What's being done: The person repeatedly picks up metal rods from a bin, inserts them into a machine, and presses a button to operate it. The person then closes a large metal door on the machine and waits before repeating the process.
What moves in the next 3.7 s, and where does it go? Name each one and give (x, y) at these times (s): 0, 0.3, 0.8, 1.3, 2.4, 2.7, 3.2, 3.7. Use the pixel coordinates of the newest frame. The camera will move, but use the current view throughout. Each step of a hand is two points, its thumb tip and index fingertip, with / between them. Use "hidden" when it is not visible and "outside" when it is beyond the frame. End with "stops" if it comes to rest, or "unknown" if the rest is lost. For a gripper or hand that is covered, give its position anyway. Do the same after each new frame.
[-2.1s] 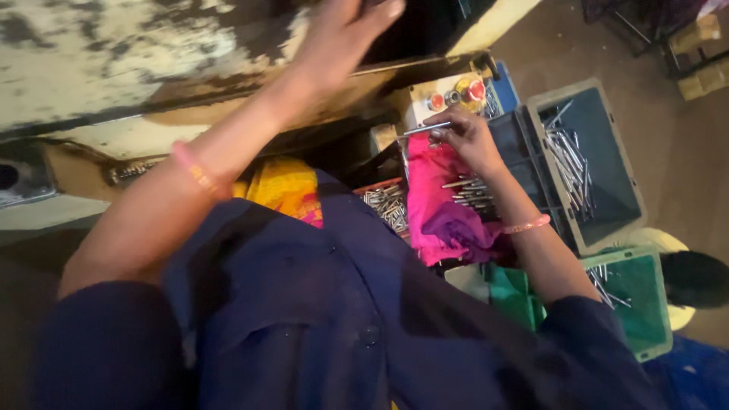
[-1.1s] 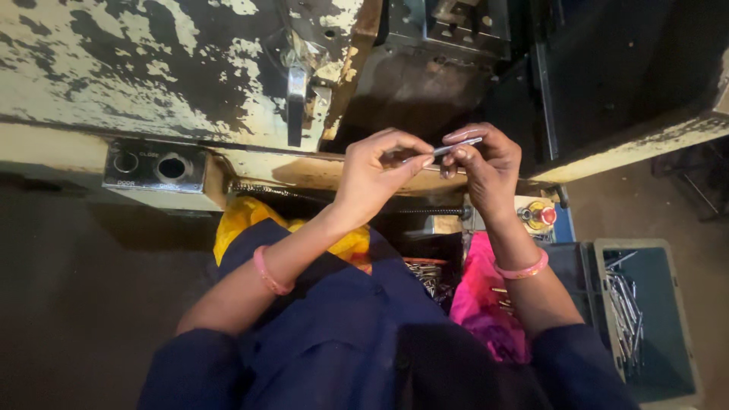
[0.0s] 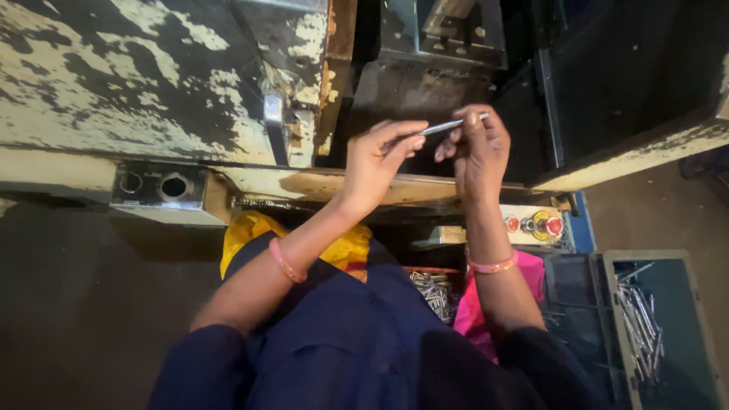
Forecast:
metal rod: (451, 124) (439, 86) outside outside outside outside hidden hidden
left hand: (422, 142)/(424, 118) (350, 131)/(332, 124) (323, 133)/(288, 115) (272, 141)/(233, 132) (262, 149)/(228, 140) (266, 151)/(231, 141) (276, 161)/(237, 151) (211, 141)/(193, 139)
right hand: (475, 113)/(461, 117) (473, 76)/(451, 76) outside outside outside outside outside outside

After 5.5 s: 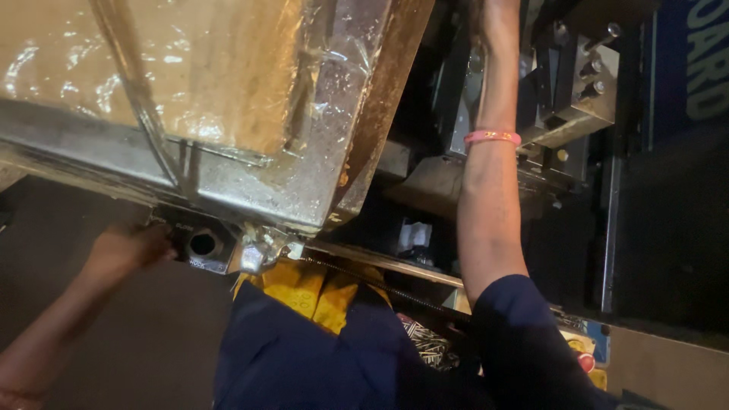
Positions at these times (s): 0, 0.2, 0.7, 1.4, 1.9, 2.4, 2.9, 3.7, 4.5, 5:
sliding metal machine door with peeling paint: (194, 125) (194, 125) (194, 125) (194, 125) (139, 130) (195, 184) (350, 256) (464, 280) (520, 282) (520, 282)
machined metal rod: hidden hidden hidden (473, 53) (456, 126) (539, 269) (610, 352) hidden (592, 365) hidden
left hand: (165, 229)/(166, 245) (161, 236)/(157, 244) (165, 234)/(157, 221) (178, 217)/(159, 212) (257, 261)/(258, 234) (275, 253)/(250, 221) (386, 300)/(379, 262) (547, 304)/(563, 274) (578, 316)/(605, 297) (310, 158)/(302, 130)
right hand: outside outside outside outside/(479, 12) (472, 63)/(464, 89) (593, 250)/(581, 264) (652, 344)/(624, 338) (535, 355)/(551, 325) (583, 372)/(589, 340) outside

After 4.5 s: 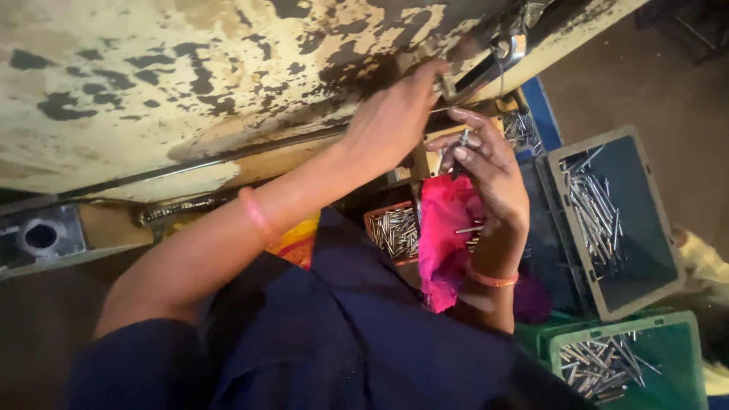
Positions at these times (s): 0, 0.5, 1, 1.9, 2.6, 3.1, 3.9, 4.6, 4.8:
left hand: (426, 97)/(439, 62) (13, 64)/outside (17, 45)/outside (10, 61)/outside (35, 62)/outside (35, 66)/outside (32, 64)/outside (36, 62)/outside (38, 62)/outside
right hand: (459, 150)/(453, 118) (630, 119)/(690, 85) outside outside outside outside outside outside outside

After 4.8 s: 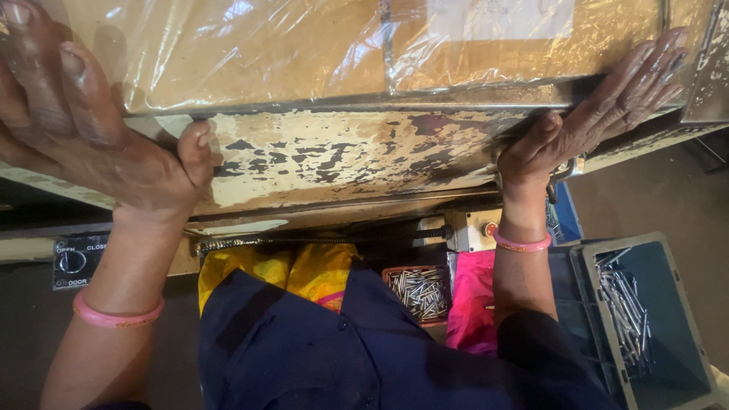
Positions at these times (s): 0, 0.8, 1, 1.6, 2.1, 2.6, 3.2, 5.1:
left hand: (196, 123)/(91, 60) (194, 125)/(88, 60) (193, 123)/(89, 61) (197, 123)/(87, 56) (197, 124)/(91, 61) (186, 108)/(72, 38) unknown
right hand: (557, 122)/(634, 54) (557, 122)/(629, 53) (557, 122)/(630, 51) (554, 121)/(627, 48) (552, 121)/(629, 49) (552, 106)/(632, 40) unknown

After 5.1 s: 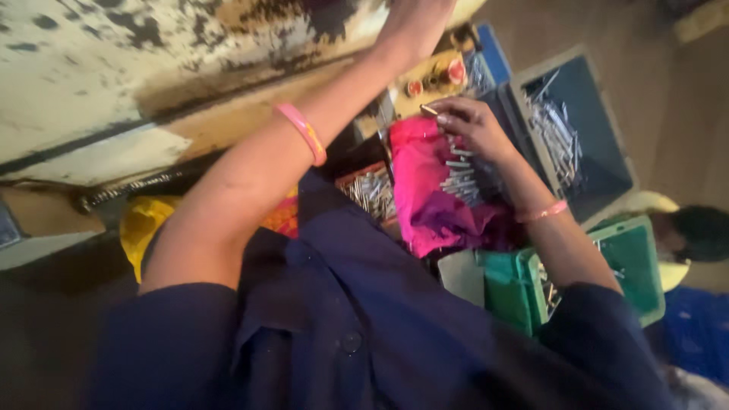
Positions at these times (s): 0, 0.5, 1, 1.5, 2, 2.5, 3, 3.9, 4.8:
metal rod: (439, 114) (436, 19) outside outside (219, 2) outside (236, 23) outside outside
right hand: (441, 123)/(433, 112) (428, 27)/(440, 14) outside outside (248, 5)/outside (231, 11)/outside (267, 39)/(277, 16) (233, 7)/outside outside

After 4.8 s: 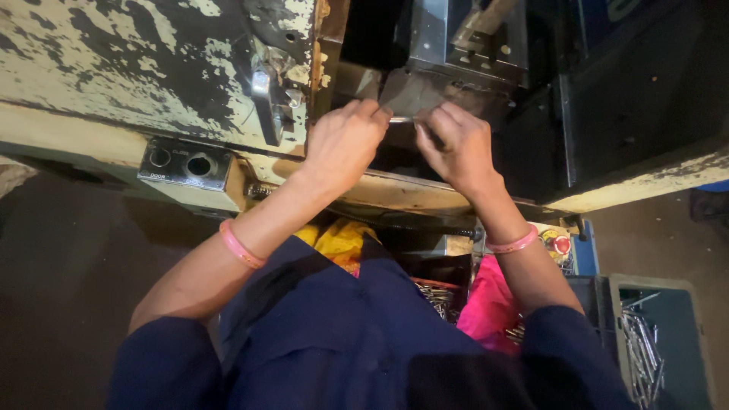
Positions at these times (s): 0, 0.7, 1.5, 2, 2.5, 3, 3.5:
metal rod: (401, 120) (405, 103) (430, 110) (428, 115) (422, 116) (425, 128) (416, 113)
left hand: (373, 130)/(383, 117) (389, 111)/(400, 116) (403, 123)/(411, 102) (396, 132)/(409, 106) (403, 133)/(410, 114) (407, 145)/(416, 134) (391, 122)/(397, 108)
right hand: (420, 126)/(422, 120) (463, 123)/(472, 119) (449, 114)/(445, 103) (450, 114)/(448, 106) (443, 117)/(444, 109) (444, 123)/(440, 114) (432, 104)/(418, 102)

